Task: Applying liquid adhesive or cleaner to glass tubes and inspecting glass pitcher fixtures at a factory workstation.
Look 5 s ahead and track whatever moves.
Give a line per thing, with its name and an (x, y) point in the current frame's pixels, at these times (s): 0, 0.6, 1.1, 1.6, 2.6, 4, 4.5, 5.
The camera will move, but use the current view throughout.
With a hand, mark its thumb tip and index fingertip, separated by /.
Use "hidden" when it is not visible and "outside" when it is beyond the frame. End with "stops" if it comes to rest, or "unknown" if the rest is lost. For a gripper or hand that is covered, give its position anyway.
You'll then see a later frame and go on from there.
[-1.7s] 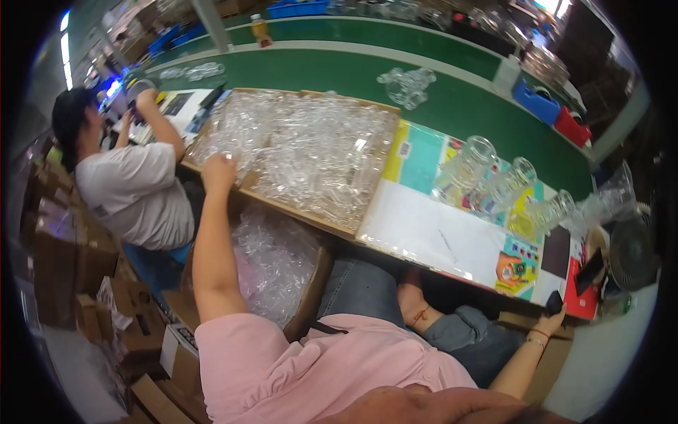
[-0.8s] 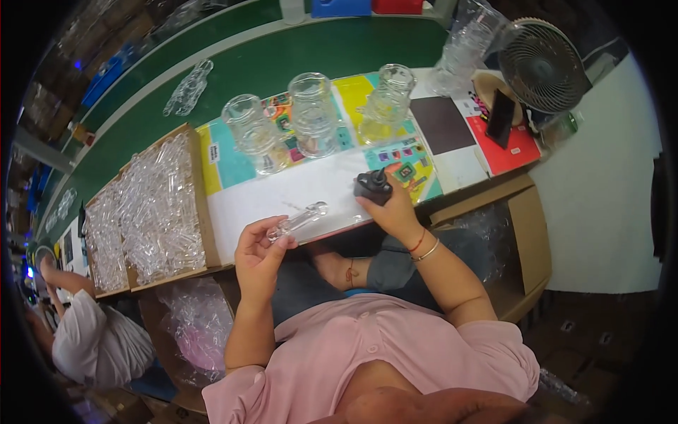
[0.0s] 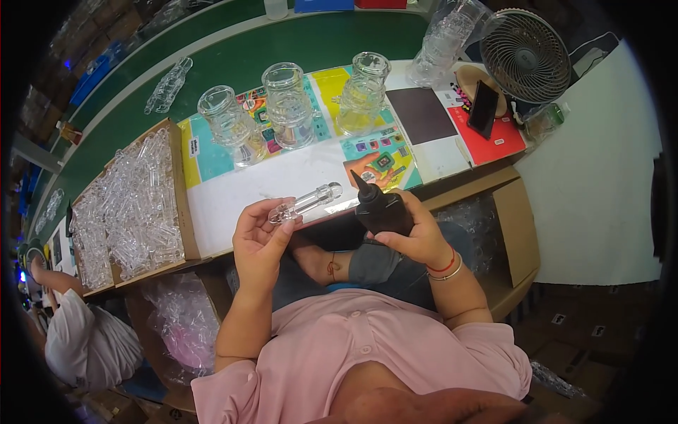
black glue bottle: (381, 211) (385, 213) (391, 210) (448, 172) (388, 236) (386, 252) (380, 278) (383, 295)
clear tube-shaped piece: (305, 202) (302, 207) (309, 199) (319, 205) (321, 218) (313, 225) (313, 238) (318, 270)
left hand: (289, 224)/(278, 203) (283, 227)/(273, 209) (294, 220)/(284, 202) (306, 232)/(293, 210) (314, 251)/(296, 231) (309, 254)/(295, 234) (308, 257)/(298, 229) (303, 269)/(296, 233)
right hand: (380, 240)/(380, 198) (408, 240)/(364, 205) (410, 233)/(397, 189) (471, 159)/(449, 139) (394, 251)/(434, 196) (378, 270)/(426, 224) (374, 300)/(426, 263) (385, 324)/(441, 292)

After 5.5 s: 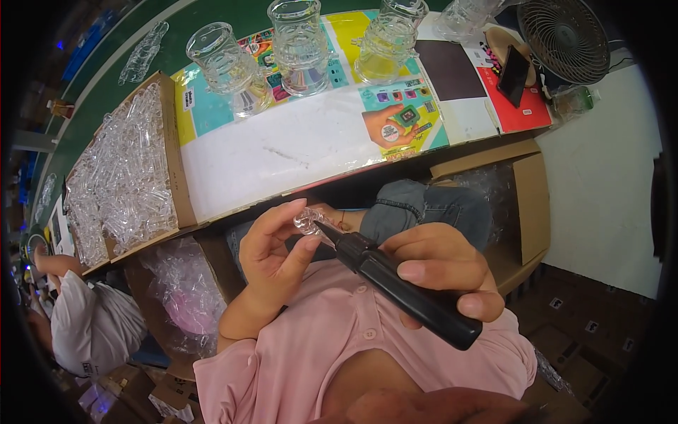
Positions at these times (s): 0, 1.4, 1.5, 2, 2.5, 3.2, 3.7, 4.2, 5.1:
black glue bottle: (409, 290) (429, 215) (420, 180) (391, 138) (417, 143) (418, 151) (427, 158) (448, 226) (446, 240)
clear tube-shaped piece: (318, 228) (318, 221) (322, 220) (201, 112) (209, 127) stops
clear tube-shaped piece: hidden hidden hidden hidden hidden (186, 186) (320, 184) (345, 191) (347, 195)
left hand: (313, 240)/(291, 201) (313, 230)/(293, 197) (312, 228)/(292, 195) (208, 113)/(198, 107) (177, 157)/(164, 146) (179, 183)/(167, 169) (308, 215)/(280, 186) (332, 235)/(303, 209) (336, 243)/(310, 220)
right hand: (391, 294)/(469, 296) (436, 257)/(468, 164) (449, 180)/(427, 140) (406, 120)/(387, 118) (427, 124)/(401, 126) (433, 133)/(406, 125) (459, 133)/(431, 119) (471, 273)/(481, 170) (448, 294)/(486, 198)

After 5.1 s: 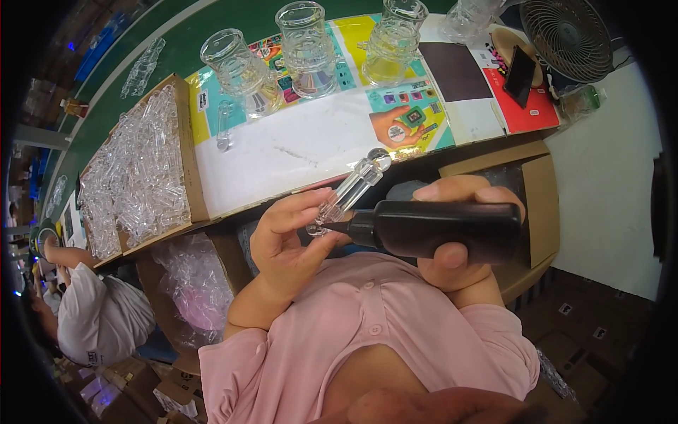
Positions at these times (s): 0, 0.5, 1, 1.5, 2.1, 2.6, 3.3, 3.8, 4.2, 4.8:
black glue bottle: (440, 231) (437, 223) (417, 270) (422, 290) (404, 293) (425, 254) (471, 54) (470, 53) (480, 59) (480, 59)
clear tube-shaped piece: (350, 191) (341, 199) (332, 204) (325, 229) (332, 225) (325, 215) (334, 192) (351, 182) (338, 184) (371, 173)
left hand: (339, 237)/(314, 213) (333, 233)/(314, 214) (330, 228)/(315, 201) (322, 247)/(311, 204) (325, 245)/(296, 208) (329, 237)/(304, 211) (333, 206)/(324, 181) (349, 196)/(331, 165) (330, 185)/(315, 155) (282, 134)/(249, 120)
right hand: (441, 284)/(479, 190) (443, 296)/(477, 182) (403, 299)/(478, 268) (415, 325)/(487, 292) (396, 304)/(459, 309) (423, 286)/(479, 237) (474, 59)/(466, 48) (476, 64)/(459, 49) (491, 73)/(464, 57) (390, 157)/(378, 130)

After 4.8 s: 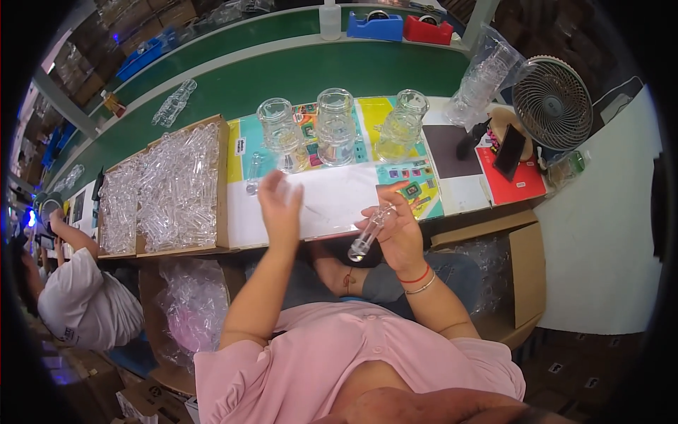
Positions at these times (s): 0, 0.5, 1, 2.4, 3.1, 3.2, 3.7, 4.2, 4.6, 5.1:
clear tube-shaped piece: (254, 174) (254, 174) (254, 174) (254, 174) (254, 174) (254, 174) (254, 174) (254, 174) (254, 174) (321, 216)
clear tube-shaped piece: (371, 231) (380, 236) (369, 264) (380, 267) (388, 278) (384, 281) hidden hidden hidden (233, 280)
clear pitcher-shaped body: (282, 135) (298, 158) (325, 237) (351, 223) (368, 238) (369, 241) (347, 255) (222, 250) (204, 250) (234, 241)
left hand: (304, 191)/(278, 173) (297, 196)/(291, 180) (330, 299)/(283, 236) (343, 266)/(342, 228) (358, 272)/(343, 223) (357, 283)/(334, 221) (356, 315)/(327, 239) (235, 297)/(229, 243) (215, 283)/(225, 249) (244, 281)/(241, 240)
right hand: (387, 220)/(380, 198) (396, 220)/(386, 201) (376, 265)/(374, 239) (373, 197)/(346, 202) (381, 210)/(355, 212) (386, 236)/(360, 229) (394, 225)/(368, 225) (293, 299)/(267, 259) (263, 164)/(242, 154) (323, 221)/(313, 204)

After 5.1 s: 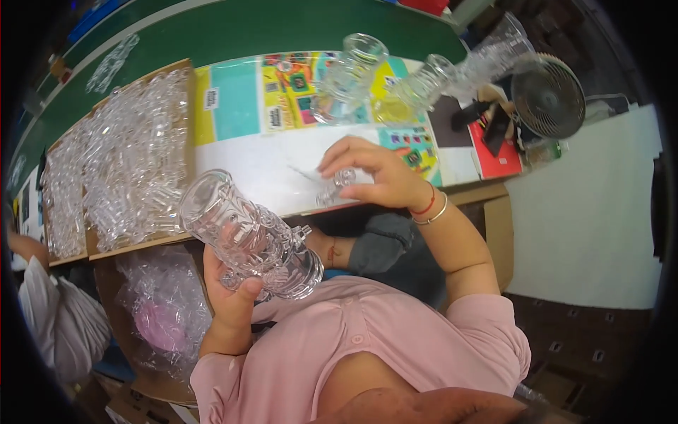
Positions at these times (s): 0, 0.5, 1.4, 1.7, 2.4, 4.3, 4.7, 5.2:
clear tube-shaped piece: (336, 187) (387, 252) (393, 280) (400, 276) (416, 265) hidden (297, 19) (298, 15)
clear tube-shaped piece: (231, 280) (324, 285) hidden hidden (377, 273) (280, 254) (257, 2) (256, 23)
clear pitcher-shaped body: (252, 237) (342, 237) (360, 269) (415, 327) (383, 240) (302, 219) outside (272, 14)
left hand: (254, 284)/(227, 222) (347, 281)/(314, 218) (359, 306)/(346, 236) (392, 319)/(392, 245) (345, 226)/(368, 229) (299, 249)/(275, 211) (256, 9)/(249, 12) (223, 34)/(217, 11)
right hand: (341, 193)/(328, 173) (398, 254)/(385, 223) (436, 248)/(383, 229) (423, 300)/(374, 281) (407, 211)/(375, 225) (395, 227)/(373, 200) (368, 192)/(367, 171) (378, 189)/(373, 169)

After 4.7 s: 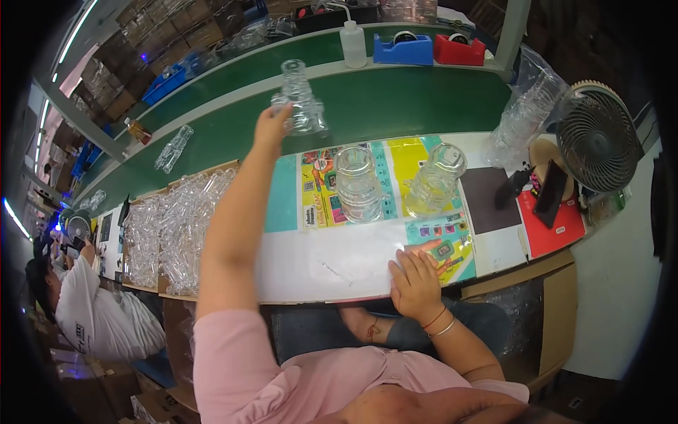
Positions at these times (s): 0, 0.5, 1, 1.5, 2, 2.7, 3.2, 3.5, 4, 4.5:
black glue bottle: (513, 187) (513, 187) (513, 187) (513, 187) (518, 187) (468, 289) (412, 317) (398, 316) (458, 305) (520, 260)
clear tube-shaped piece: (280, 109) (279, 134) stops
clear pitcher-shaped body: (299, 100) (298, 117) stops
clear tube-shaped piece: hidden hidden (157, 216) (140, 187) (354, 286) (360, 246) (348, 268) (341, 286) (349, 291) (357, 290)
left hand: (290, 108)/(288, 108) (265, 136)/(257, 113) (160, 217)/(152, 219) (128, 207)/(129, 198) (308, 281)/(310, 266) (363, 254)/(358, 238) (335, 284)/(330, 265) (335, 300)/(332, 280) (337, 307)/(328, 287) (344, 309)/(333, 290)
right hand: (396, 282)/(394, 263) (405, 280)/(402, 260) (410, 277)/(405, 261) (434, 277)/(436, 262) (506, 189)/(529, 173) (464, 298)/(457, 273) (416, 349)/(406, 304) (404, 338)/(409, 296) (461, 320)/(488, 289) (543, 271)/(540, 238)

